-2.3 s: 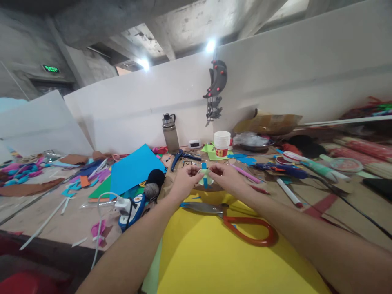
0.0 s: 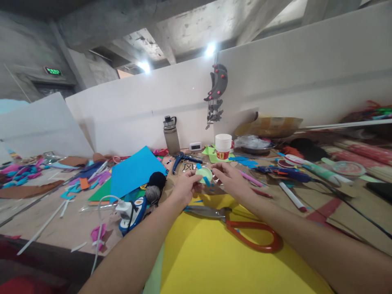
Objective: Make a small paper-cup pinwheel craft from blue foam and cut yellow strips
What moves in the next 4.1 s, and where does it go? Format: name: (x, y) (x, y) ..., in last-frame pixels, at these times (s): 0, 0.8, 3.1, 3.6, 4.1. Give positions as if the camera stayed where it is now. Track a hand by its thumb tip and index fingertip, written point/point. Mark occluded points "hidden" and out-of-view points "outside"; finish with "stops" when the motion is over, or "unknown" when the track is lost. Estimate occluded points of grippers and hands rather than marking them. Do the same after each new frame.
pale green paper disc with blue strips: (205, 175) (209, 178) (223, 187) stops
dark blue hot glue gun: (293, 175) (293, 175) (289, 152) (265, 141) hidden
left hand: (205, 174)/(202, 173) (212, 181)/(210, 178) (197, 166)/(197, 166) (193, 164)/(193, 166) (194, 165)/(194, 167)
right hand: (212, 168)/(210, 168) (212, 173)/(211, 171) (288, 161)/(293, 161) (257, 151)/(255, 146) unknown

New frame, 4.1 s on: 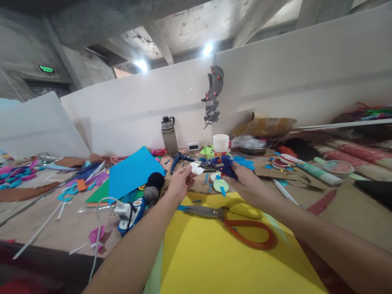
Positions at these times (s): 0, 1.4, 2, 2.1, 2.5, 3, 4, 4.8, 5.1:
pale green paper disc with blue strips: (221, 186) (221, 186) (221, 186) (221, 186) (221, 186) (221, 186) (221, 186) (219, 173) (210, 176)
white paper cup bottom: (197, 167) (199, 170) (198, 169) (199, 170) (198, 169) (197, 168) (197, 169) (201, 170) (205, 174)
dark blue hot glue gun: hidden (226, 169) (226, 169) (225, 170) (226, 169) (228, 167) hidden (305, 184) (305, 184)
left hand: (192, 165)/(192, 167) (196, 166)/(196, 169) (195, 166)/(195, 169) (196, 166)/(196, 169) (196, 166)/(196, 169) (194, 165)/(194, 168) (192, 166)/(193, 168) (197, 167)/(197, 169) (205, 171)/(207, 171)

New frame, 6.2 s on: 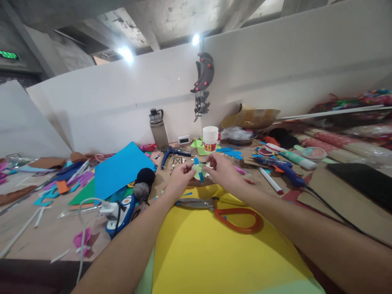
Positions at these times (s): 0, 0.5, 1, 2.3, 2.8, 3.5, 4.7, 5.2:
pale green paper disc with blue strips: (199, 171) (199, 172) (201, 171) (202, 170) (203, 170) (205, 170) (191, 166) (190, 171)
left hand: (200, 169)/(197, 169) (201, 172)/(198, 170) (202, 174)/(200, 171) (203, 173)/(202, 170) (201, 171)/(202, 170) (209, 177)/(204, 172) (188, 166)/(186, 169) (188, 171)/(187, 167)
right hand: (206, 167)/(206, 163) (202, 170)/(204, 173) (202, 173)/(201, 173) (203, 166)/(204, 172) (207, 162)/(207, 170) (207, 171)/(206, 173) (208, 166)/(208, 170) (215, 164)/(213, 163)

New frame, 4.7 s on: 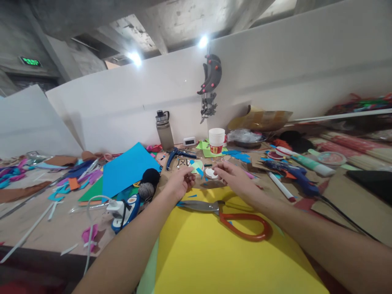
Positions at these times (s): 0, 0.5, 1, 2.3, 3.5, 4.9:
white paper cup bottom: (211, 173) (211, 173) (211, 173) (217, 173) (218, 175) (221, 173)
right hand: (214, 168)/(213, 172) (221, 166)/(219, 165) (219, 173)/(217, 176) (223, 171)/(226, 171) (217, 167)/(214, 167) (219, 180)/(215, 169)

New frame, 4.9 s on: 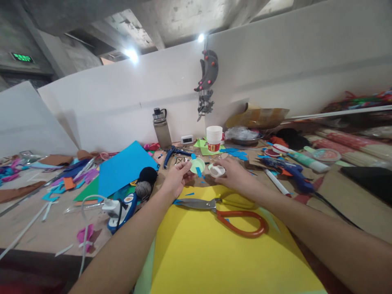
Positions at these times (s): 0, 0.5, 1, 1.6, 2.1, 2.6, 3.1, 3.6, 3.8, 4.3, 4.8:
white paper cup bottom: (217, 171) (211, 169) (210, 170) (212, 168) (210, 169) (211, 169) (210, 169) (209, 168) stops
left hand: (192, 162)/(191, 164) (201, 168)/(197, 170) (202, 169)/(202, 168) (203, 169)/(200, 170) (206, 173)/(197, 171) (207, 174)/(199, 172) (208, 174)/(200, 172) (207, 173)/(199, 172) (205, 172)/(199, 168) (205, 173)/(207, 159) (205, 173)/(206, 161)
right hand: (216, 178)/(212, 167) (208, 178)/(207, 160) (204, 180)/(204, 161) (204, 178)/(211, 160) (202, 180)/(212, 162) (204, 177)/(211, 162) (204, 178)/(209, 163) (207, 173)/(208, 162) stops

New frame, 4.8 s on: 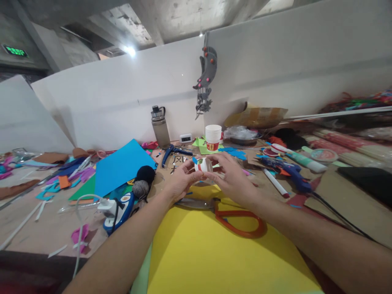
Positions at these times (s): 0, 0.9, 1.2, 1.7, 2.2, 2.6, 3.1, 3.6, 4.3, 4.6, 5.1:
pale green paper disc with blue strips: (197, 164) (200, 165) (200, 164) (202, 161) (201, 158) (199, 161) (197, 165) (198, 162) (191, 160) (193, 160) (203, 156)
white paper cup bottom: (206, 166) (208, 170) (205, 172) (206, 169) (204, 167) (204, 168) (200, 175) (200, 173) (190, 170) (192, 171) (206, 166)
red pen: hidden hidden hidden hidden hidden hidden (249, 178) (249, 178) (234, 164) (228, 159) (245, 150)
left hand: (204, 172)/(204, 160) (207, 172)/(205, 174) (204, 168)/(205, 164) (206, 173)/(207, 162) (207, 174)/(207, 163) (207, 172)/(206, 164) (203, 167)/(204, 167) (200, 164)/(201, 165) (191, 160)/(191, 162) (196, 163)/(193, 162) (210, 155)/(205, 155)
right hand: (206, 171)/(204, 161) (204, 176)/(209, 164) (208, 168)/(209, 161) (208, 167)/(208, 164) (207, 169)/(204, 166) (207, 170)/(204, 166) (202, 180)/(200, 172) (202, 178)/(201, 168) (233, 171)/(235, 173) (230, 169)/(233, 172) (224, 149)/(230, 148)

